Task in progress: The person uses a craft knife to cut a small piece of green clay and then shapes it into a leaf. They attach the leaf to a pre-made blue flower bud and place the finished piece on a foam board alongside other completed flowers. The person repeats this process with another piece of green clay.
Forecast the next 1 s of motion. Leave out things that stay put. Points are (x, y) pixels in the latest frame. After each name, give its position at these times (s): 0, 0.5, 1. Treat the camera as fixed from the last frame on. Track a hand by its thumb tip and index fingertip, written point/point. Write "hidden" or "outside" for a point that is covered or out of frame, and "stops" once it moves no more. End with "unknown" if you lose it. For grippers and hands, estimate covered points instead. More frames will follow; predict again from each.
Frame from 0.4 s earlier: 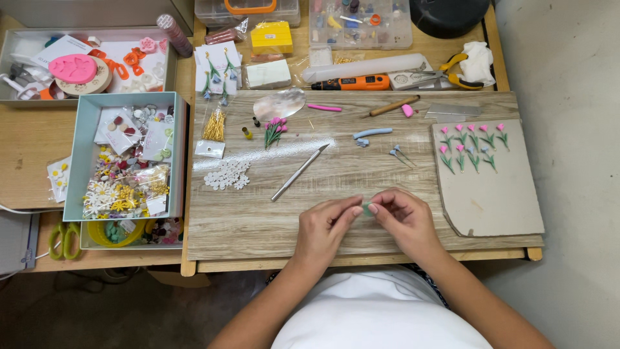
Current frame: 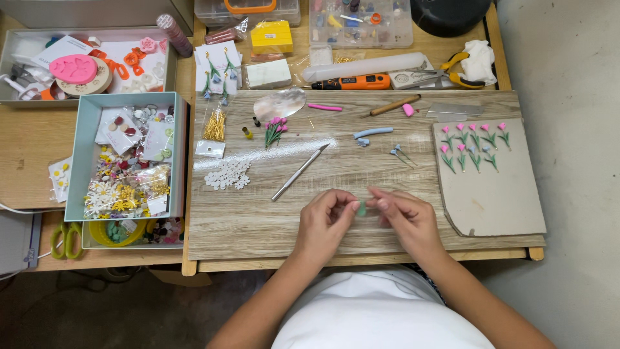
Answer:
left hand: (355, 204)/(354, 202) (352, 202)/(362, 197) (353, 205)/(363, 190)
right hand: (378, 202)/(368, 194) (387, 197)/(375, 196) (390, 197)/(379, 198)

